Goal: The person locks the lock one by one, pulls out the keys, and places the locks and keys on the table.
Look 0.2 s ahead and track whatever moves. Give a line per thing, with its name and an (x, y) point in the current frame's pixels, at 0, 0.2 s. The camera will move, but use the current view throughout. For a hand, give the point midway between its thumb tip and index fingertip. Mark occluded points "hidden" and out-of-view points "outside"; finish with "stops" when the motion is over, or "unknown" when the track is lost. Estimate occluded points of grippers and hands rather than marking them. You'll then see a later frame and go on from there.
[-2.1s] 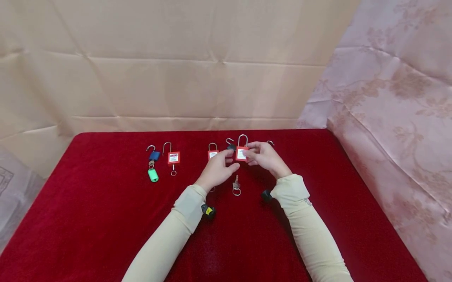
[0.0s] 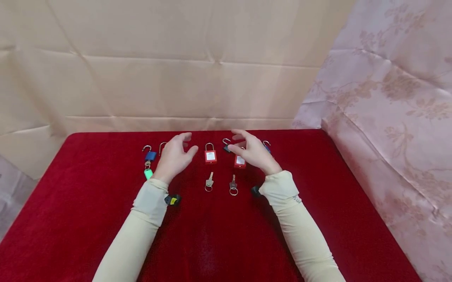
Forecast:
left hand: (195, 141) (178, 142)
right hand: (230, 140) (221, 136)

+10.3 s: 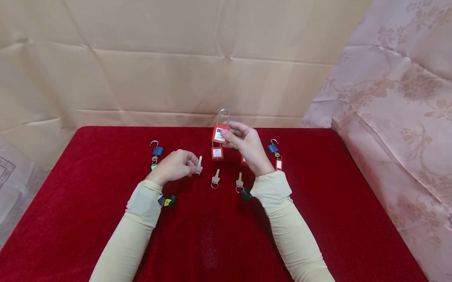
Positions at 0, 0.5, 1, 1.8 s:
red padlock with danger label: (221, 134) (219, 136) (218, 136) (208, 142)
silver key on small ring: (199, 166) (195, 175) stops
left hand: (200, 169) (195, 174) (194, 177) (195, 151)
right hand: (223, 128) (221, 130) (220, 130) (210, 137)

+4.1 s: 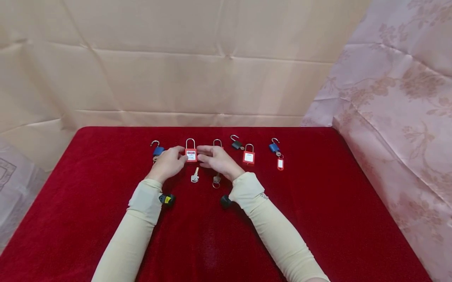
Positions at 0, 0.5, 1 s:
right hand: (198, 152) (198, 152) (228, 137)

